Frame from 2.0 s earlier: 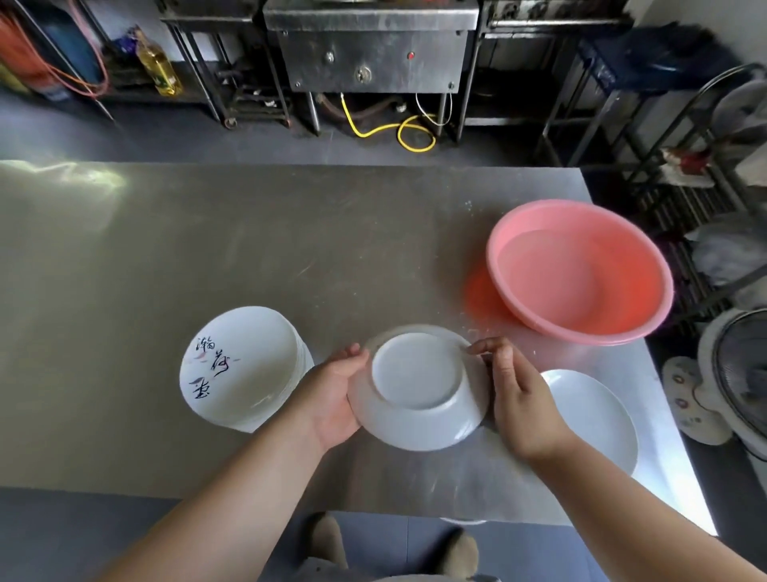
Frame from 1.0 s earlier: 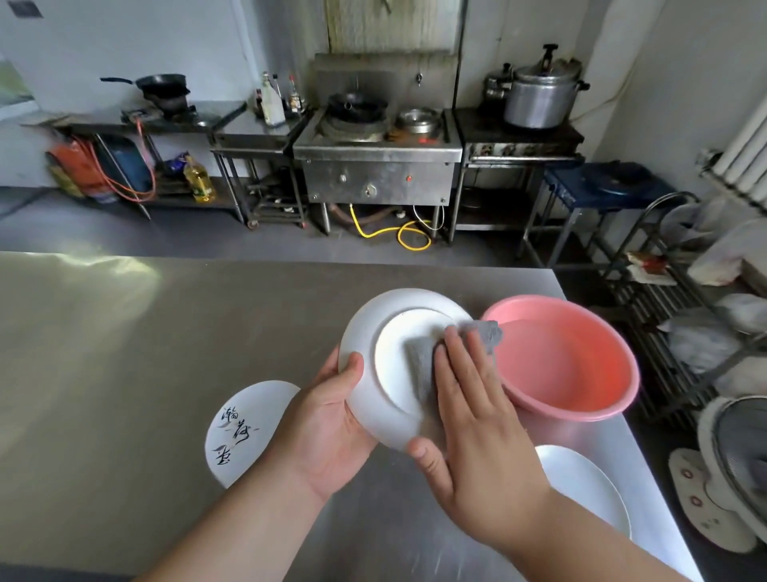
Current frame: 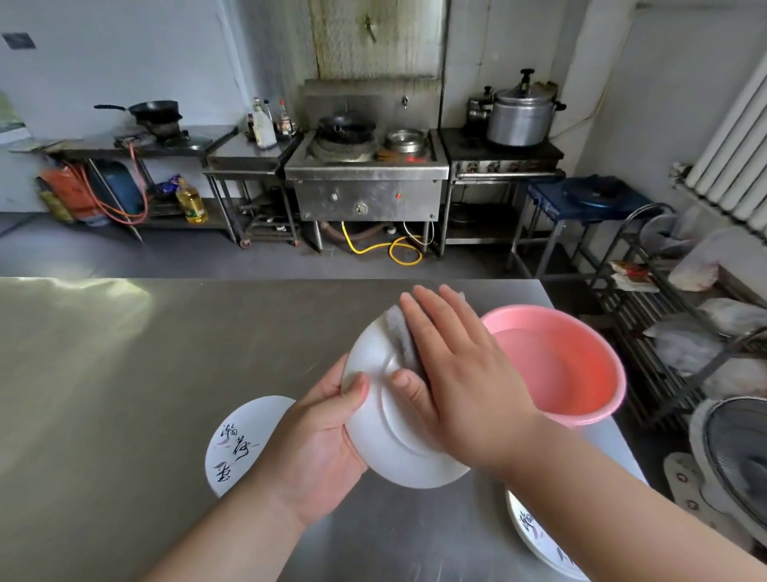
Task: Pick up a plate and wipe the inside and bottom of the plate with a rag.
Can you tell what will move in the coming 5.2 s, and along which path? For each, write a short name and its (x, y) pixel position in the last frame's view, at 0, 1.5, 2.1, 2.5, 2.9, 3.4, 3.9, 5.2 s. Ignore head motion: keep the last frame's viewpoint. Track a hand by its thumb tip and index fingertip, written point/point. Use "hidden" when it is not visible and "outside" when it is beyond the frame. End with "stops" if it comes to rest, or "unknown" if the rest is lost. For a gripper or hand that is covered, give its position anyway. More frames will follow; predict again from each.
white plate with black calligraphy: (413, 396) (414, 345) (413, 340) (394, 357) (394, 330) (414, 322) (429, 319) (423, 329)
gray rag: (412, 338) (471, 338) (494, 345) (468, 315) (478, 325) (481, 330) (505, 326) (496, 315)
left hand: (375, 374)/(401, 340) (375, 340)/(400, 316) (388, 360)/(394, 306) (348, 321)/(393, 313) (362, 319)/(400, 307) (393, 322)/(438, 314) (433, 318)/(452, 301) (381, 303)/(422, 305)
right hand: (393, 363)/(407, 302) (463, 352)/(475, 304) (480, 354)/(504, 304) (471, 332)/(469, 284) (446, 355)/(455, 300) (437, 377)/(430, 323) (497, 344)/(491, 297) (507, 320)/(491, 278)

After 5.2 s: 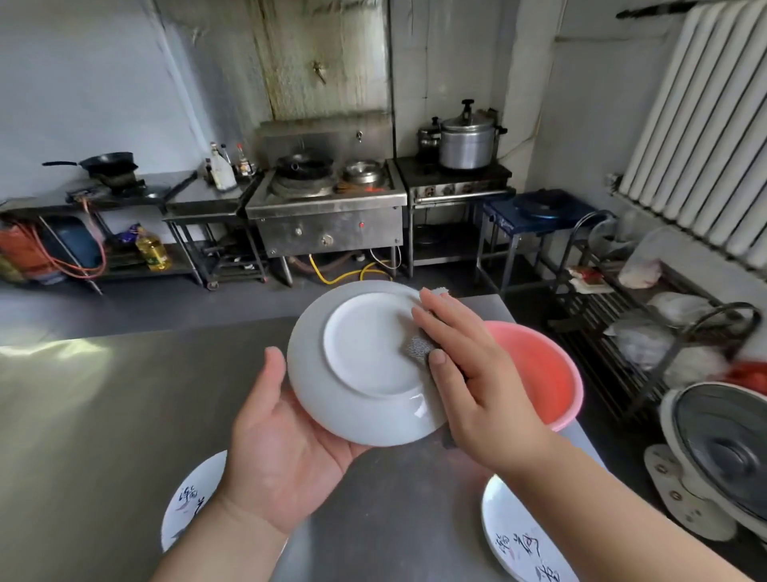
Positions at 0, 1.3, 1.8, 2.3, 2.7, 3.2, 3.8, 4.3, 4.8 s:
white plate with black calligraphy: (372, 362) (576, 491) (542, 531) (539, 528) (540, 523) (518, 511) stops
white plate with black calligraphy: (206, 506) (206, 506) (206, 506) (206, 506) (206, 506) (236, 504) (253, 503) (315, 487) (398, 540)
gray rag: (424, 346) (672, 564) (606, 540) (594, 535) (589, 519) (330, 459) (281, 479) (354, 526) outside
left hand: (310, 349)/(359, 342) (511, 439)/(537, 455) (491, 495)/(481, 475) (500, 502)/(485, 474) (479, 483)/(461, 448) (187, 471)/(187, 469) (166, 521)/(151, 548) (238, 504)/(221, 519) (356, 575)/(344, 531)
right hand: (434, 350)/(416, 310) (662, 480)/(631, 515) (601, 532)/(597, 513) (587, 525)/(587, 510) (577, 506)/(577, 488) (302, 458)/(324, 432) (275, 473)/(288, 478) (348, 484)/(352, 495) (435, 545)/(447, 564)

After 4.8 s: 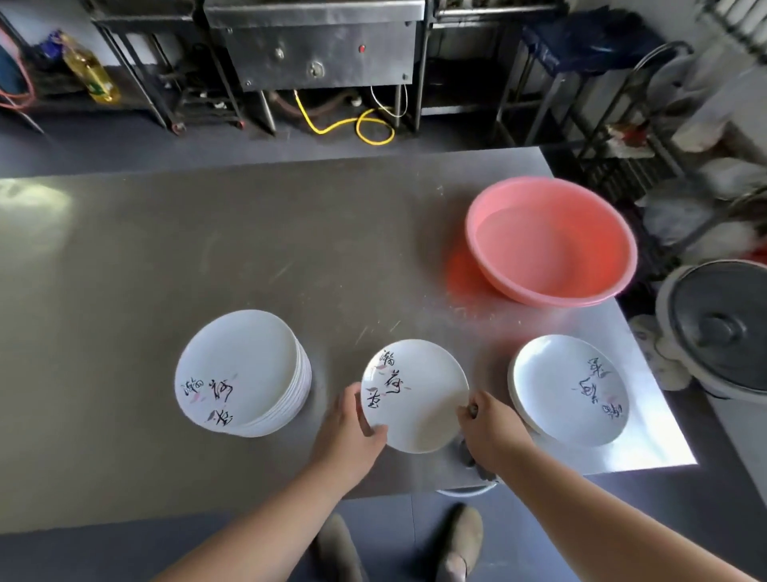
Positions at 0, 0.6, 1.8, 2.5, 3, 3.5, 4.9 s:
white plate with black calligraphy: (415, 395) (421, 402) (428, 398) (426, 402) (425, 404) (424, 403) (416, 378)
gray rag: (473, 446) (476, 413) (418, 389) (442, 369) (421, 357) (433, 361) (453, 373)
left hand: (382, 428)/(367, 390) (396, 438)/(367, 385) (402, 441)/(379, 383) (396, 441)/(379, 384) (396, 441)/(381, 384) (397, 442)/(383, 385) (415, 422)/(382, 387)
right hand: (461, 405)/(473, 421) (463, 399)/(474, 401) (402, 467)/(394, 406) (431, 434)/(426, 378) (402, 413)/(406, 360) (418, 410)/(422, 359) (433, 409)/(450, 365)

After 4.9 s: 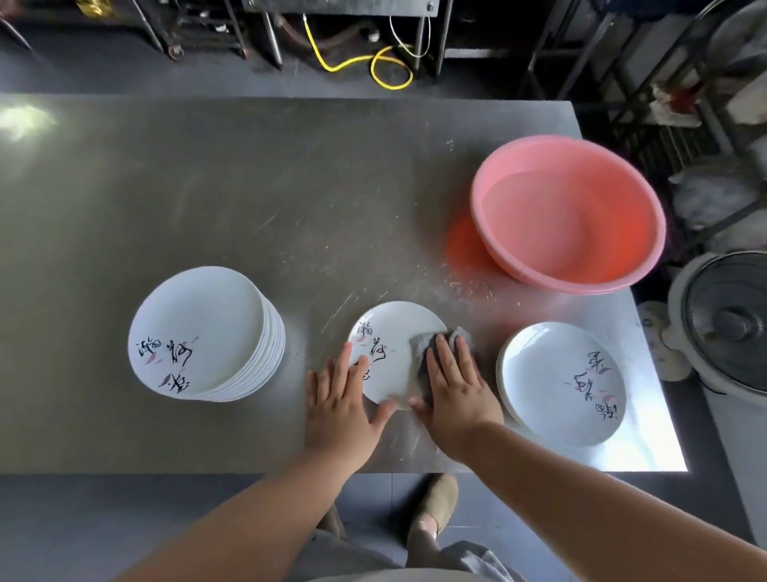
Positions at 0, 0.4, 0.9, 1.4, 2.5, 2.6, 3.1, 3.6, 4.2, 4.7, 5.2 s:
white plate with black calligraphy: (400, 354) (399, 358) (400, 344) (401, 347) (399, 346) (397, 346) (377, 292) (381, 217) (394, 217) (413, 236) (396, 75)
gray rag: (439, 355) (443, 350) (436, 334) (441, 341) (454, 400) (443, 385) (478, 327) (400, 224) (447, 148) (381, 12) outside
left hand: (392, 403)/(361, 362) (387, 398)/(377, 342) (383, 384)/(373, 339) (377, 384)/(373, 339) (350, 337)/(358, 362) (342, 321)/(364, 356) (324, 282)/(330, 254) (305, 218)/(338, 168) (310, 189)/(364, 95) (350, 178)/(428, 23) unknown
right hand: (412, 391)/(436, 346) (410, 387)/(424, 340) (407, 366)/(429, 322) (408, 373)/(429, 328) (437, 348)/(451, 344) (449, 341)/(451, 336) (498, 288)/(474, 284) (333, 376)/(329, 215) (348, 320)/(384, 78) (349, 72)/outside unknown

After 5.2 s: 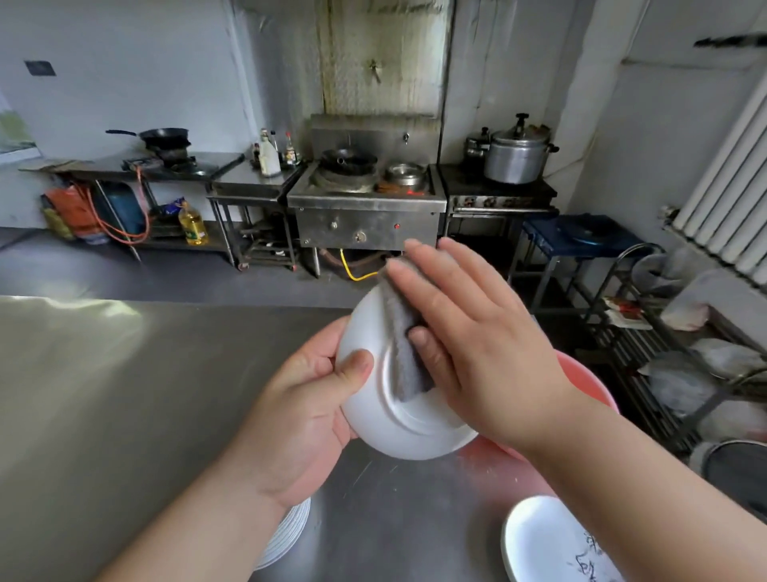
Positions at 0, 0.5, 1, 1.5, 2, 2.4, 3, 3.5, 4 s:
white plate with black calligraphy: (413, 366) (396, 330) (396, 321) (382, 355) (398, 316) (400, 335) (422, 306) (439, 313) (547, 369)
gray rag: (415, 326) (447, 313) (449, 333) (430, 342) (449, 332) (453, 315) (476, 323) (497, 340) (615, 386)
left hand: (375, 357)/(403, 317) (341, 330)/(358, 290) (348, 329)/(358, 288) (338, 330)/(370, 308) (358, 311)/(395, 292) (371, 313)/(401, 303) (404, 306)/(438, 293) (416, 306)/(457, 306) (545, 360)/(605, 378)
right hand: (418, 315)/(407, 260) (451, 326)/(471, 257) (442, 343)/(483, 286) (435, 356)/(454, 290) (446, 346)/(483, 289) (456, 326)/(449, 278) (467, 335)/(509, 283) (453, 370)/(486, 313) (577, 427)/(565, 373)

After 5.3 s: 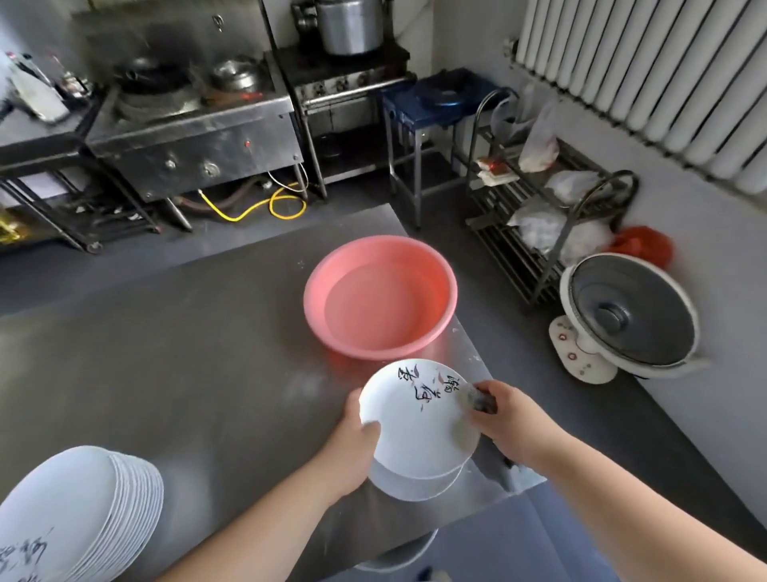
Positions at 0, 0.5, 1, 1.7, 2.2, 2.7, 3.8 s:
white plate with black calligraphy: (419, 418) (413, 439) (405, 441) (359, 443) stops
white plate with black calligraphy: (50, 518) (50, 518) (50, 518) outside outside (13, 552) (226, 500)
gray rag: (491, 438) (472, 446) (452, 392) (166, 493) (151, 508) (145, 536) (313, 530)
left hand: (372, 426)/(372, 386) (377, 451)/(360, 399) (344, 427)/(327, 382) outside outside (4, 559)/outside (189, 501)/(180, 508)
right hand: (476, 416)/(469, 398) (465, 438)/(477, 441) (443, 393)/(458, 400) (96, 481)/(138, 463) (120, 478)/(132, 476) (123, 502)/(134, 505) (302, 486)/(305, 496)

